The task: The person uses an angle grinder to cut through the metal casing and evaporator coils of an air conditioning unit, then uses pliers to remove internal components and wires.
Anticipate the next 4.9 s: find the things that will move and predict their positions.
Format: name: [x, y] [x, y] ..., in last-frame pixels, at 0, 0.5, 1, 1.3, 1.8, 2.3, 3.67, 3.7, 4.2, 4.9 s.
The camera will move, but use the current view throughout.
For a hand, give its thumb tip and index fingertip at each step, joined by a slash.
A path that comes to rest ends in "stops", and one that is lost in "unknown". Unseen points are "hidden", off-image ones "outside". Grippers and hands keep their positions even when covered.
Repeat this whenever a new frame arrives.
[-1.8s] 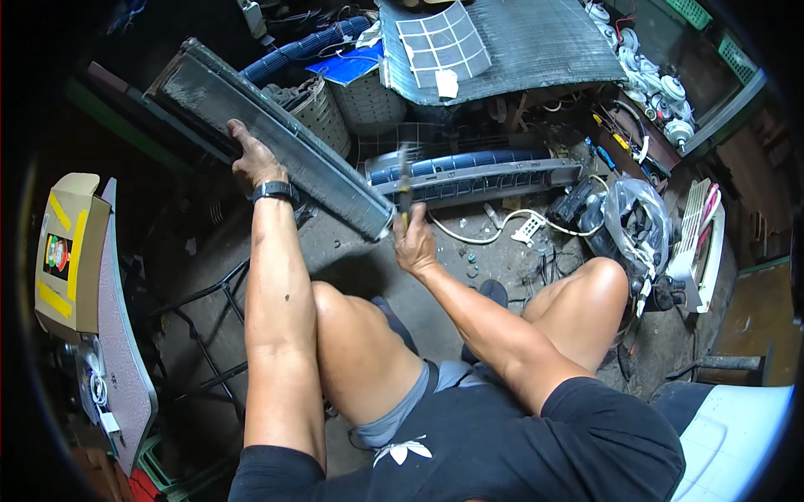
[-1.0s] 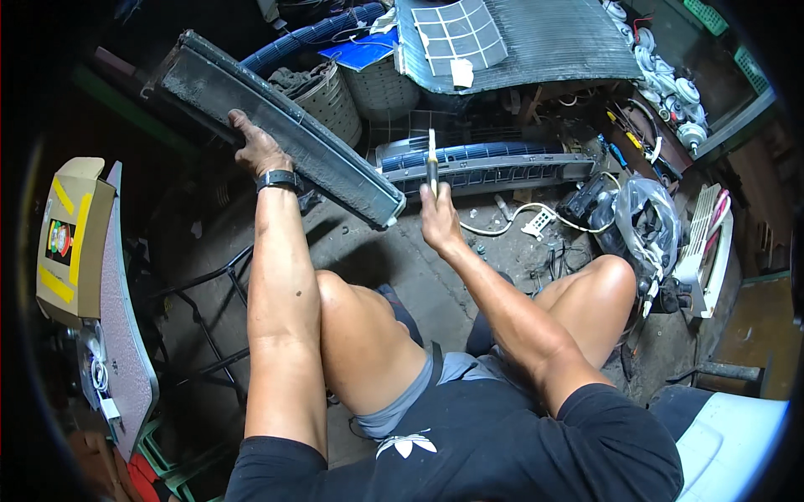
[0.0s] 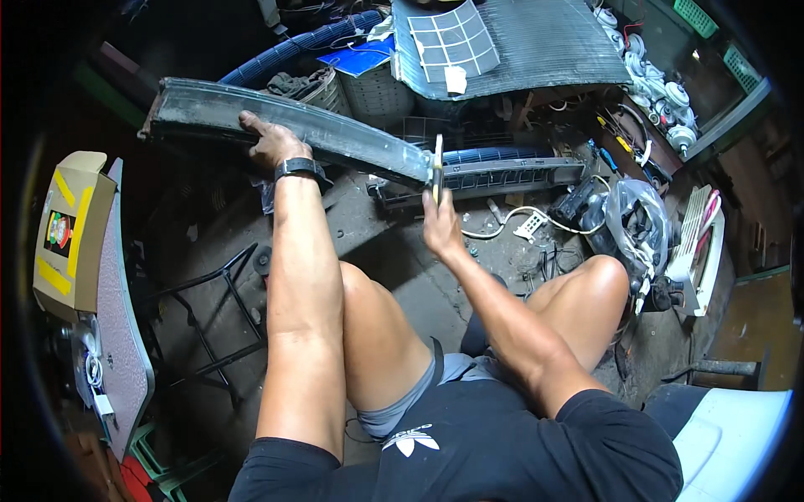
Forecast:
finned evaporator coil: [291, 128] [294, 123] [315, 123] [308, 127] [323, 134] [354, 116] [301, 139] [304, 139] [309, 134] [333, 117]
yellow and black pliers: [437, 172] [457, 189] [389, 222] [352, 220] [379, 223] [483, 196] [474, 141] [473, 139] [489, 189] [447, 273]
left hand: [244, 112]/[271, 135] [268, 90]/[281, 128] [256, 97]/[278, 127] [247, 103]/[276, 127] [258, 102]/[283, 128] [265, 95]/[292, 123] [210, 142]/[243, 163] [218, 138]/[249, 161] [230, 118]/[259, 139] [238, 117]/[258, 131]
right hand: [427, 195]/[438, 197] [449, 215]/[460, 214] [381, 249]/[392, 241] [363, 243]/[375, 236] [410, 241]/[418, 238] [453, 219]/[456, 220] [466, 194]/[465, 201] [467, 193]/[468, 197] [481, 212]/[483, 218] [485, 216]/[484, 220]

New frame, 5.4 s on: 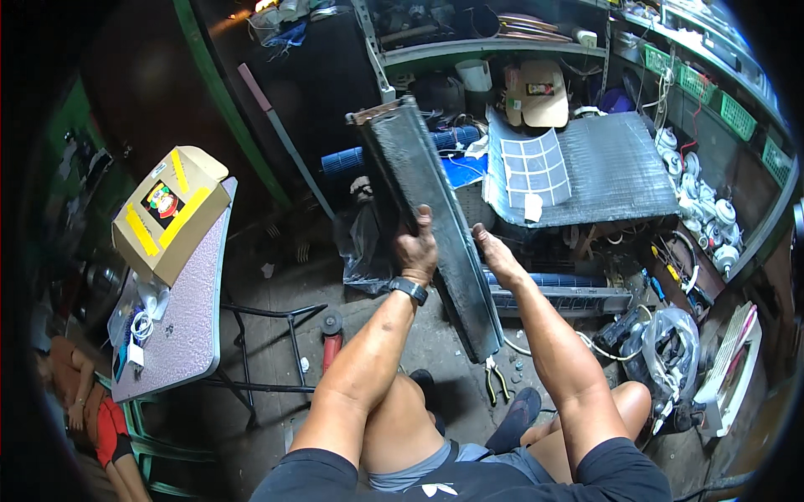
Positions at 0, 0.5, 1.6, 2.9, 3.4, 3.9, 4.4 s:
finned evaporator coil: [433, 226] [481, 229] [504, 248] [504, 241] [514, 266] [525, 283] [526, 304]
left hand: [428, 208]/[423, 223] [489, 243]/[475, 246] [531, 307]/[517, 292] [518, 293]/[506, 269] [470, 239]/[460, 220] [518, 276]/[515, 261] [533, 268]/[535, 249]
right hand: [476, 229]/[467, 235] [507, 236]/[513, 218] [510, 252]/[530, 242] [534, 249]/[544, 244] [550, 252]/[551, 240] [548, 256]/[550, 245] [545, 263]/[541, 253]

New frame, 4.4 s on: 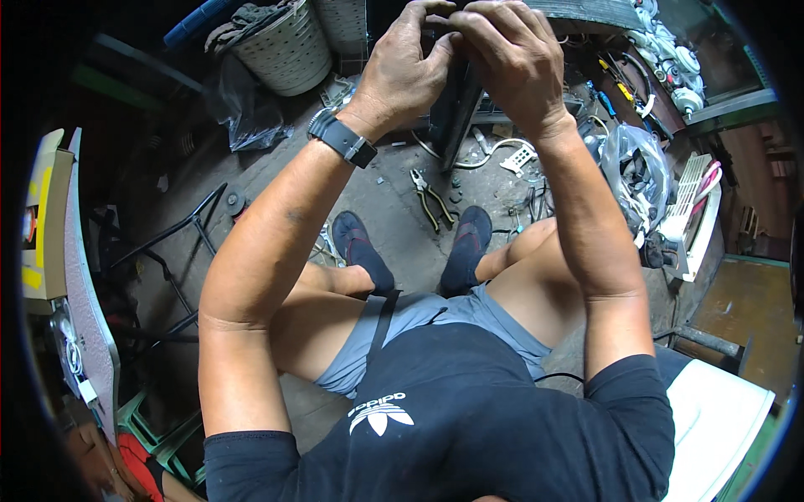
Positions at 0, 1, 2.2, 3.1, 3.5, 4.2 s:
finned evaporator coil: [455, 94] [436, 24] [439, 56] [428, 69] [407, 77] [390, 72]
left hand: [458, 43]/[457, 19] [472, 40]/[454, 42] [423, 115]/[423, 108] [422, 129]/[423, 115] [412, 132]/[413, 120] [401, 139]/[405, 131]
right hand: [478, 28]/[470, 12] [461, 65]/[498, 38] [471, 160]/[480, 160] [460, 192]/[454, 181] [444, 205]/[441, 202] [477, 175]/[482, 167]

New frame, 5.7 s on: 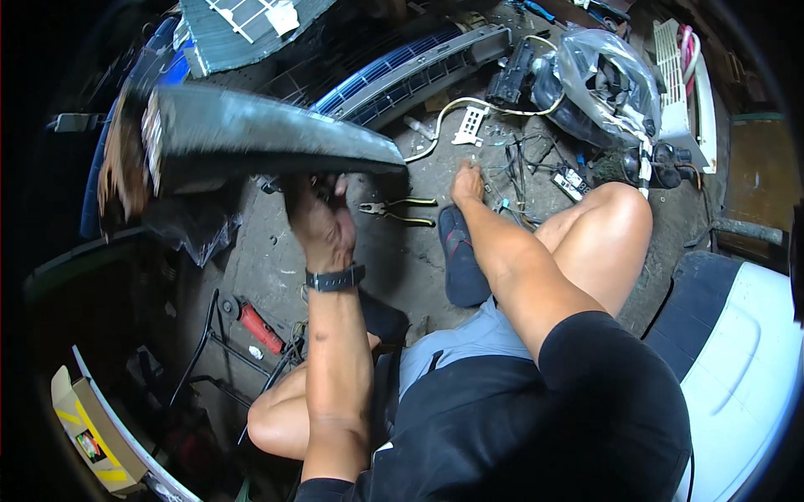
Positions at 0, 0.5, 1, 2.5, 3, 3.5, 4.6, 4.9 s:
finned evaporator coil: [258, 138] [362, 61] stops
handful of small plastic scraps: hidden [325, 114] [342, 227] [266, 250] [276, 252] [312, 256] [207, 248] hidden
left hand: [294, 161]/[304, 159] [325, 103]/[330, 97] [346, 212]/[352, 211] [274, 242]/[266, 249] [281, 243]/[275, 247] [300, 245]/[308, 239] [197, 249]/[201, 244] [159, 227]/[162, 219]
right hand: [461, 166]/[465, 164] [457, 176]/[462, 168] [413, 186]/[416, 180] [408, 194]/[417, 186] [411, 193]/[427, 182] [414, 218]/[417, 216] [291, 244]/[284, 237] [363, 241]/[361, 232]

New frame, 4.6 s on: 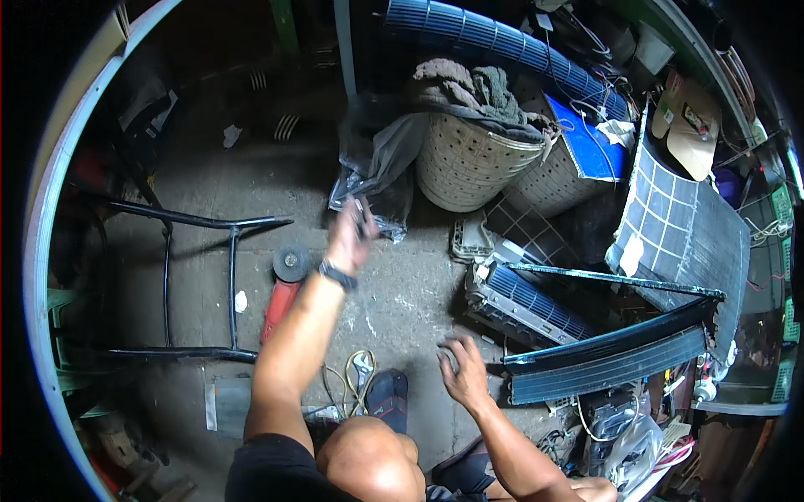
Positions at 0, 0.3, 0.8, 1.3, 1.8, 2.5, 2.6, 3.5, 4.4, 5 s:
finned evaporator coil: [609, 349] [609, 349] [609, 349] [609, 349] [609, 349] [609, 349] [620, 334] [637, 347] [635, 360] [629, 350]
left hand: [353, 201]/[363, 208] [349, 115]/[358, 114] [352, 125]/[344, 130] [448, 242]/[445, 227] [565, 360]/[564, 337] [604, 286]/[615, 249] [617, 280]/[624, 243] [673, 235]/[646, 191] [619, 343]/[597, 362] [576, 312]/[561, 295]
right hand: [439, 358]/[442, 347] [465, 409]/[469, 401] [490, 431]/[496, 416] [644, 485]/[649, 476] outside outside [572, 497]/[566, 495] [629, 345]/[645, 342] [662, 360]/[679, 350] [668, 363]/[696, 344]

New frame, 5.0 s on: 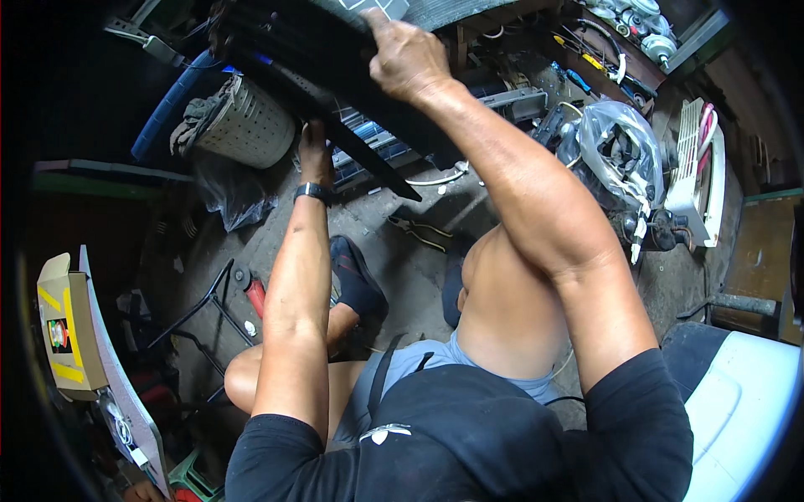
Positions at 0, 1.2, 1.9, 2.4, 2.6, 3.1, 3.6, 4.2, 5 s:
finned evaporator coil: [345, 88] [309, 177] [348, 184] [346, 188] [359, 182] [349, 187] [356, 198] [375, 211] [375, 211]
left hand: [316, 117]/[327, 116] [294, 235]/[303, 228] [312, 249]/[322, 239] [319, 230]/[326, 217] [327, 224]/[332, 210] [317, 233]/[339, 217] [316, 219]/[309, 233] [287, 309]/[265, 299] [282, 308]/[277, 312]
right hand: [378, 50]/[367, 15] [245, 240]/[237, 238] [295, 257]/[289, 248] [328, 203]/[332, 194] [390, 173]/[408, 173] [413, 177]/[418, 181] [432, 195]/[437, 200] [433, 237]/[436, 218] [430, 267]/[424, 250]

